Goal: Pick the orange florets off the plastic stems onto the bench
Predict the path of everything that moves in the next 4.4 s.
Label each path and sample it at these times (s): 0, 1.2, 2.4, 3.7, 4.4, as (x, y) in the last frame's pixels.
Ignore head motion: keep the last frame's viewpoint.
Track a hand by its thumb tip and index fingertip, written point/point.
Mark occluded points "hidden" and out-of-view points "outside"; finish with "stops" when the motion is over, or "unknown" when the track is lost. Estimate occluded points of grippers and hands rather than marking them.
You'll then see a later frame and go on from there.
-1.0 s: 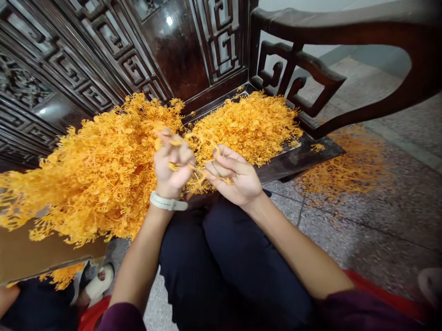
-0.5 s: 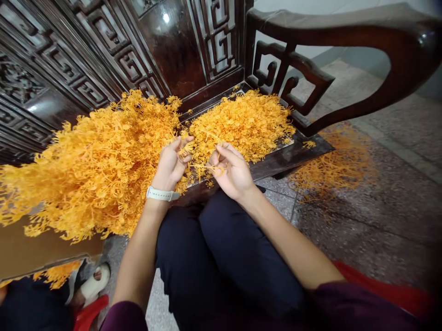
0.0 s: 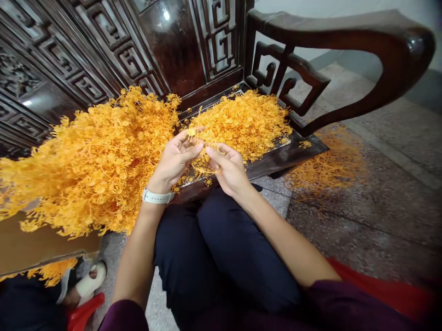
orange plastic floret stem: (198, 154) (192, 150) (224, 170) (168, 119) (199, 117)
left hand: (207, 147)/(204, 130) (192, 132)/(184, 121) (230, 132)/(223, 116) (165, 126)/(151, 104) (212, 133)/(204, 110)
right hand: (206, 147)/(212, 150) (220, 138)/(213, 139) (265, 159)/(260, 159) (241, 146)/(242, 145) (208, 155)/(215, 157)

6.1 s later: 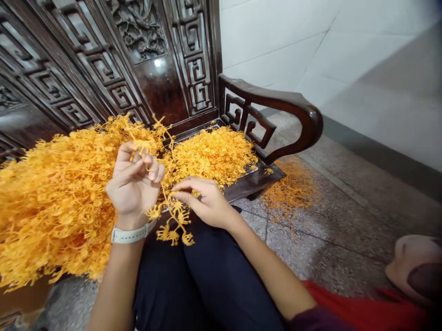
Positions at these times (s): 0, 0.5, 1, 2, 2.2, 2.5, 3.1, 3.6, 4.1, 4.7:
orange plastic floret stem: (168, 188) (208, 176) (239, 173) (172, 164) (167, 161) (183, 166) (200, 196) (177, 183) (186, 194) (206, 197)
left hand: (148, 156)/(135, 150) (179, 167)/(169, 148) (191, 184)/(181, 149) (171, 149)/(171, 158) (170, 151)/(170, 157) (190, 163)/(183, 168) (195, 154)/(187, 161) (164, 144)/(162, 155) (187, 163)/(182, 179) (200, 192)/(199, 204)
right hand: (174, 195)/(172, 195) (212, 180)/(220, 171) (231, 171)/(234, 170) (220, 175)/(223, 170) (201, 159)/(202, 154) (194, 161)/(191, 166) (207, 169)/(209, 174) (230, 171)/(230, 174) (216, 165)/(216, 161) (219, 176)/(220, 183)

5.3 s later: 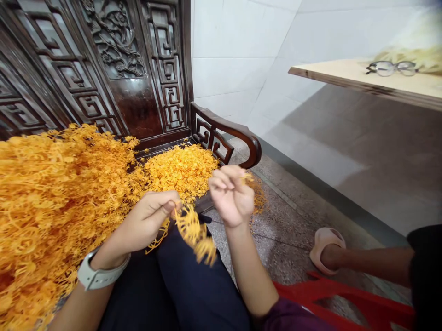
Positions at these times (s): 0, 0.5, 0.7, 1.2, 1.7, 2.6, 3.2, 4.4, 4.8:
orange plastic floret stem: (181, 225) (155, 220) (154, 215) (166, 205) (172, 208) (178, 205) (162, 205) (175, 210) (175, 214)
left hand: (179, 196)/(170, 216) (161, 172)/(151, 193) (170, 178)/(150, 195) (175, 187)/(158, 198) (178, 196)/(154, 202) (190, 200)/(171, 203) (168, 191)/(148, 195) (190, 214)/(167, 200) (188, 219)/(160, 205)
right hand: (231, 175)/(239, 179) (177, 177)/(173, 176) (189, 165)/(181, 170) (183, 180)/(182, 181) (183, 190)/(186, 195) (195, 189)/(194, 189) (245, 161)/(253, 163) (183, 198)/(185, 208) (183, 197)/(189, 208)

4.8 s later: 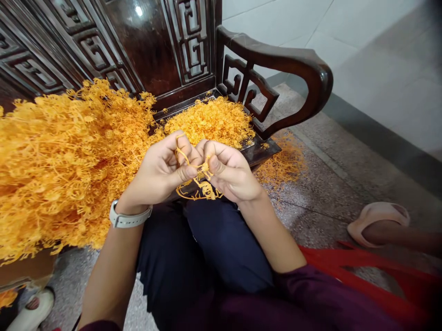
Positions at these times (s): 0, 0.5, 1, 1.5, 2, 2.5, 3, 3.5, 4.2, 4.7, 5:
orange plastic floret stem: (198, 177) (193, 180) (175, 175) (181, 163) (190, 180) (167, 182) (174, 174) (182, 182) (161, 174) (163, 170) (178, 176)
left hand: (215, 183)/(180, 165) (200, 169)/(174, 166) (158, 138)/(149, 144) (179, 134)/(162, 123) (203, 167)/(189, 183) (172, 144)/(171, 165) (177, 146)/(176, 149) (191, 149)/(187, 157) (108, 111)/(116, 135) (131, 115)/(147, 134) (187, 147)/(181, 168)
right hand: (208, 157)/(215, 170) (218, 153)/(217, 163) (292, 116)/(276, 134) (202, 141)/(193, 117) (211, 127)/(214, 142) (191, 131)/(188, 127) (184, 149)/(186, 145) (192, 173)/(201, 167) (188, 145)/(176, 149) (183, 156)/(182, 158) (203, 144)/(202, 160)

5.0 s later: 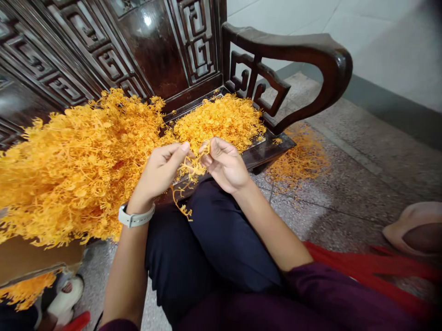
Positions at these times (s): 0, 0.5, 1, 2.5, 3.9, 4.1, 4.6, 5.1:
orange plastic floret stem: (186, 173) (193, 179) (195, 181) (178, 173) (193, 178) (195, 180) (172, 173) (176, 160)
left hand: (194, 145)/(189, 165) (208, 165)/(194, 179) (213, 163)/(191, 178) (176, 136)/(175, 151) (207, 156)/(203, 166) (206, 152)/(192, 176) (165, 123)/(163, 148) (182, 123)/(171, 138)
right hand: (208, 141)/(209, 157) (221, 147)/(219, 154) (219, 137)/(222, 149) (229, 129)/(231, 123) (210, 180)/(219, 192) (212, 178)/(216, 190) (252, 177)/(239, 196) (280, 123)/(263, 147)

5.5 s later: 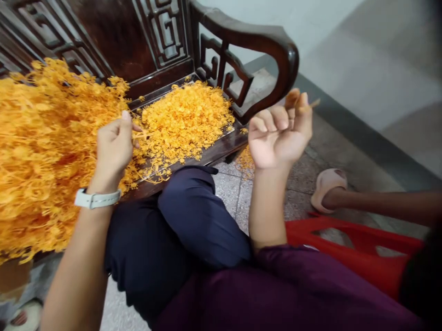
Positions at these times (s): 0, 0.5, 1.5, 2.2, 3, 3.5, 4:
orange plastic floret stem: (144, 152) (164, 151) (169, 152) (138, 171) (121, 181) (245, 143) hidden
left hand: (131, 109)/(142, 133) (158, 108)/(169, 129) (181, 141)/(174, 144) (78, 103)/(96, 125) (13, 114)/(26, 116) (116, 127)/(125, 130) (167, 164)/(166, 163)
right hand: (311, 94)/(303, 96) (200, 123)/(194, 130) (183, 147)/(188, 131) (222, 149)/(217, 126) (152, 185)/(142, 170) (275, 136)/(271, 130) unknown

